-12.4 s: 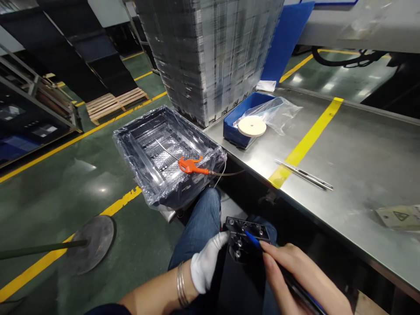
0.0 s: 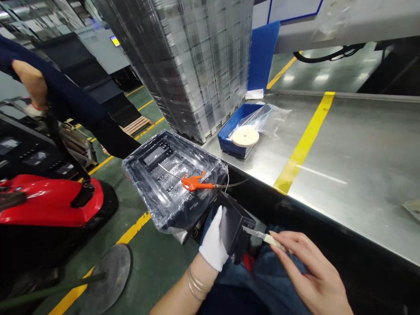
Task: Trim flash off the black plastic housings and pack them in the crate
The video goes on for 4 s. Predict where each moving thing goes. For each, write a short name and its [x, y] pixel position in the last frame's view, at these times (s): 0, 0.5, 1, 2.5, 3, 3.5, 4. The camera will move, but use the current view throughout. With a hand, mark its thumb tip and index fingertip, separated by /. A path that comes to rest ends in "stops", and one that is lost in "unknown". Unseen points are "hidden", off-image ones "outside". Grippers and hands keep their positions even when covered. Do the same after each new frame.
black plastic housing: [233, 227] [230, 224] [232, 240] hidden [256, 294] [250, 290] [247, 289]
trimming knife with pale handle: [269, 240] [273, 280] [287, 271] [283, 225] [272, 265] [272, 266] [271, 271]
left hand: [222, 205]/[234, 208] [219, 203]/[231, 209] [219, 215]/[230, 218] unknown
right hand: [276, 246]/[269, 236] [278, 285]/[268, 286] [281, 270]/[279, 273] [277, 229]/[282, 228] [289, 274]/[280, 266] [285, 283]/[275, 275] [287, 287]/[274, 275]

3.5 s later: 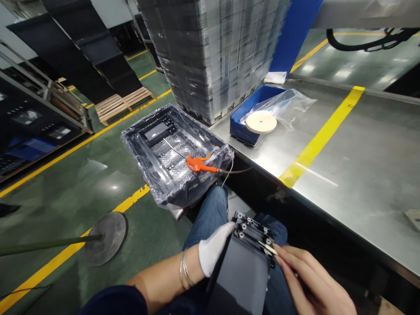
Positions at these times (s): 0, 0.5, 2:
black plastic housing: [243, 267] [240, 265] [241, 243]
trimming knife with pale handle: [272, 250] [270, 254] [284, 217]
left hand: [242, 226]/[253, 243] [240, 226]/[247, 246] [223, 219]/[238, 213]
right hand: [285, 266]/[274, 258] [285, 270]/[273, 258] [291, 232]/[281, 220]

